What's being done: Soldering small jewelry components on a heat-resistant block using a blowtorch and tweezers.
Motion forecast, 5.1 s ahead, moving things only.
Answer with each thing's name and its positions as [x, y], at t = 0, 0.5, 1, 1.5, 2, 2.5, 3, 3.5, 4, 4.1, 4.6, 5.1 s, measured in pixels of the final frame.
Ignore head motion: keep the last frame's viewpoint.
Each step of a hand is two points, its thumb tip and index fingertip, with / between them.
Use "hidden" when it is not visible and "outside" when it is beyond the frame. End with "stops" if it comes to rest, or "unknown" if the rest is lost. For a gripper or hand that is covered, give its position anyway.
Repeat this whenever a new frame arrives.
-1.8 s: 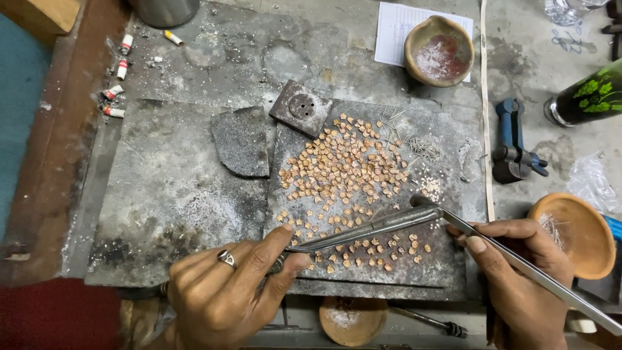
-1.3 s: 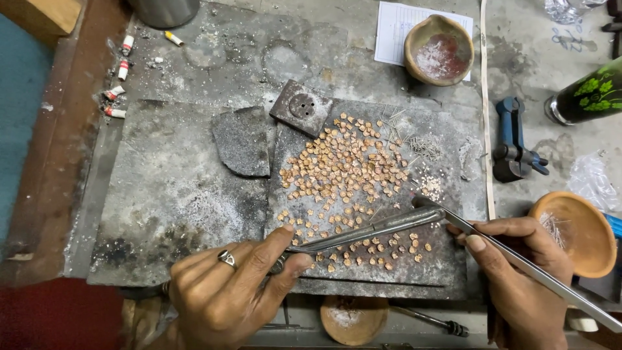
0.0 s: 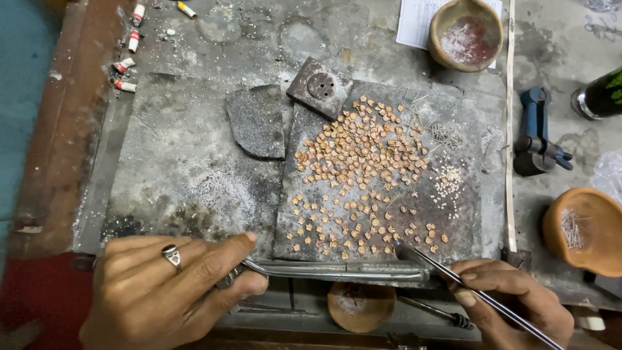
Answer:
metal blowtorch: [330, 271] [332, 270] [332, 270] [331, 272] [303, 235] [306, 228] [338, 230] [340, 232] [343, 231] [344, 234] [358, 240] [377, 240]
long steel tweezers: [488, 299] [488, 299] [490, 300] [488, 300] [484, 296] [497, 292] [533, 226] [537, 259] [541, 262] [537, 268] [534, 283] [533, 285]
left hand: [264, 278]/[250, 245] [268, 280]/[254, 242] [269, 279]/[255, 241] [265, 282]/[251, 244] [203, 252]/[189, 214] [204, 253]/[190, 212] [251, 257]/[238, 218] [257, 255]/[243, 217] [265, 253]/[250, 218] [267, 256]/[253, 220] [288, 261]/[273, 225] [312, 259]/[299, 228]
right hand: [457, 293]/[464, 283] [456, 295]/[465, 283] [457, 295]/[464, 283] [456, 293]/[464, 283] [459, 293]/[467, 283] [477, 297]/[487, 279] [501, 216]/[510, 204] [502, 249]/[509, 240] [500, 246]/[510, 240] [492, 248]/[501, 240] [499, 265]/[513, 254] [491, 258]/[505, 251]

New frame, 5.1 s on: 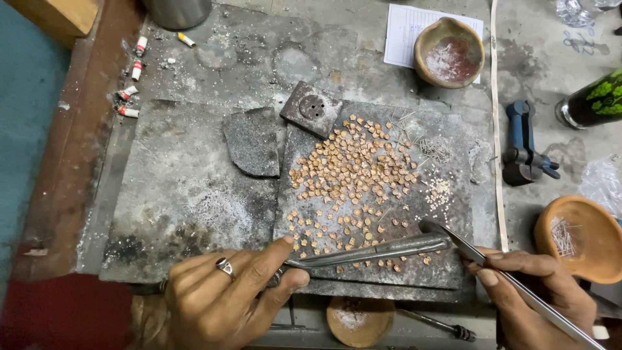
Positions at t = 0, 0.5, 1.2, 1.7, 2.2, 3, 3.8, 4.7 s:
metal blowtorch: [365, 254] [366, 250] [367, 252] [365, 254] [322, 276] [334, 302] [339, 304] [342, 302]
long steel tweezers: [525, 294] [522, 292] [522, 294] [521, 295] [507, 314] [498, 320] stops
left hand: [304, 273]/[291, 244] [307, 270]/[295, 240] [308, 273]/[295, 241] [304, 274]/[291, 243] [249, 289]/[238, 251] [268, 309]/[257, 267] [272, 313]/[261, 271] [273, 310]/[264, 269]
right hand: [484, 267]/[496, 260] [477, 267]/[485, 262] [476, 268]/[484, 264] [475, 271]/[486, 266] [490, 311]/[493, 305] [477, 320]/[479, 310] [470, 323]/[476, 313] [471, 322]/[475, 313]

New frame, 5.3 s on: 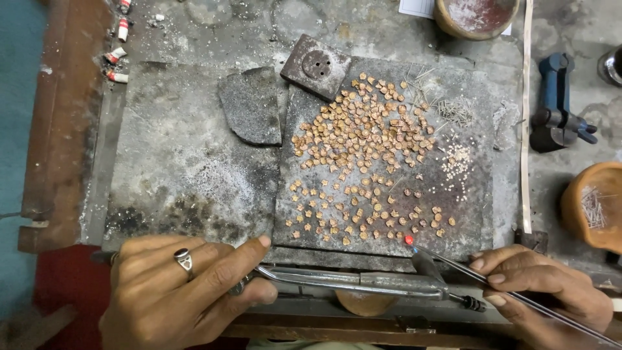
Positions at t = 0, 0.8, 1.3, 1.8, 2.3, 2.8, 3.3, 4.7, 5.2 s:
metal blowtorch: [350, 280] [313, 258] [311, 235] [326, 245] [325, 247] [327, 242] [330, 233] [372, 228] [375, 226]
long steel tweezers: [517, 297] [519, 298] [507, 296] [543, 287] [527, 296] [542, 282] [556, 181] [547, 264] [544, 266]
left hand: [279, 287]/[263, 245] [201, 269]/[189, 224] [208, 257]/[193, 211] [214, 263]/[201, 216] [219, 266]/[203, 217] [222, 260]/[205, 216] [225, 254]/[211, 214] [306, 250]/[290, 217] [309, 247]/[294, 215]
right hand: [487, 295]/[492, 285] [487, 291]/[494, 283] [480, 296]/[491, 282] [523, 289]/[528, 272] [497, 294]/[498, 277] [505, 273]/[517, 258] [531, 180]/[543, 167] [507, 244]/[524, 240] [497, 247]/[513, 239]

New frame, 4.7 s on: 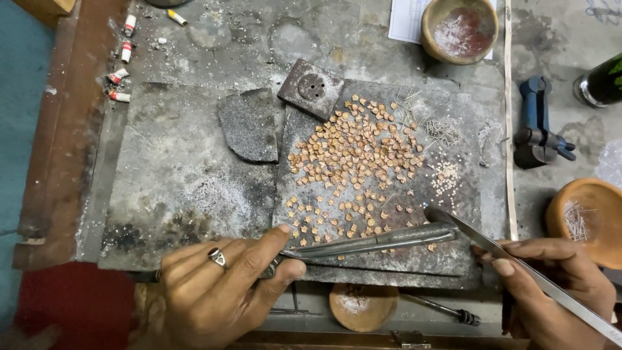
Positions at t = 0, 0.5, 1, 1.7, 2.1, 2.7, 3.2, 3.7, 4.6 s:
metal blowtorch: [365, 244] [369, 242] [369, 242] [370, 242] [371, 244] [334, 241] [321, 288] [324, 286] [329, 287]
long steel tweezers: [535, 277] [531, 279] [531, 279] [532, 278] [533, 277] [516, 298] [492, 304] [493, 304] [484, 301]
left hand: [302, 266]/[287, 233] [306, 263]/[291, 232] [306, 262]/[293, 231] [306, 262]/[293, 230] [306, 265]/[293, 232] [259, 266]/[249, 231] [249, 294]/[237, 256] [257, 292]/[245, 253] [262, 294]/[249, 255]
right hand: [496, 258]/[512, 254] [486, 260]/[501, 253] [486, 257]/[500, 253] [488, 256]/[497, 252] [487, 254]/[495, 249] [497, 303]/[506, 289] [469, 305]/[476, 293] [464, 304]/[474, 293] [461, 301]/[469, 294]

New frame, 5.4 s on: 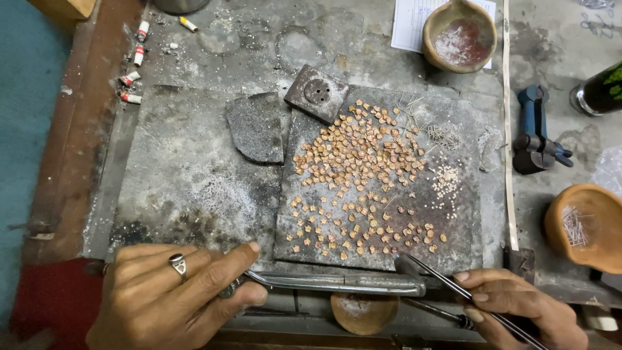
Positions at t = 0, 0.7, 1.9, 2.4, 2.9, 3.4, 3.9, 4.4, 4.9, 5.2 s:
metal blowtorch: [332, 283] [336, 285] [337, 282] [329, 272] [322, 263] [327, 251] [334, 254] stops
long steel tweezers: [478, 303] [478, 302] [478, 301] [484, 306] [486, 306] [529, 293] [539, 224] [547, 246] [549, 243] [544, 243]
left hand: [265, 290]/[254, 249] [270, 292]/[259, 250] [276, 289]/[261, 250] [244, 280]/[234, 238] [235, 279]/[222, 233] [235, 271]/[220, 229] [248, 276]/[232, 234] [249, 272]/[236, 231] stops
right hand: [465, 307]/[476, 303] [464, 307]/[474, 302] [464, 305]/[472, 298] [466, 308]/[472, 297] [469, 306]/[476, 296] [510, 299]/[517, 272] [497, 206]/[516, 203] [488, 221]/[501, 216] [502, 224]/[515, 219] [492, 220]/[505, 217]

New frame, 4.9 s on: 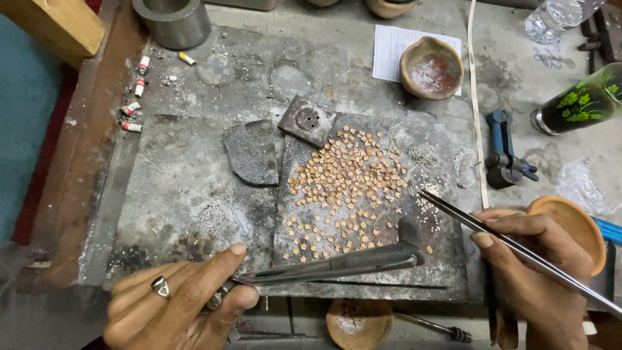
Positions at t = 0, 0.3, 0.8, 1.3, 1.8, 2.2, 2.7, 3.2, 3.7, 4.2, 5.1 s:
metal blowtorch: [330, 266] [329, 266] [330, 268] [330, 268] [337, 267] [344, 257] [358, 254] [364, 253] [366, 250] [366, 249] [351, 248]
long steel tweezers: [520, 250] [516, 250] [515, 257] [513, 263] [513, 266] [520, 286] [512, 290] stops
left hand: [251, 287]/[238, 248] [249, 288]/[236, 248] [252, 289]/[239, 250] [253, 287]/[239, 250] [268, 289]/[254, 252] [279, 281]/[264, 248] [300, 275]/[287, 248] [307, 272]/[293, 247] [314, 267]/[298, 247] [316, 268]/[299, 245] [293, 272]/[278, 243]
right hand: [479, 234]/[490, 229] [470, 231]/[481, 228] [469, 236]/[481, 231] [469, 248]/[478, 241] [464, 254]/[469, 254] [485, 271]/[493, 269] [466, 271]/[476, 265] [471, 269]/[481, 262] [470, 269]/[480, 262] [469, 269]/[480, 261] [483, 276]/[494, 267]

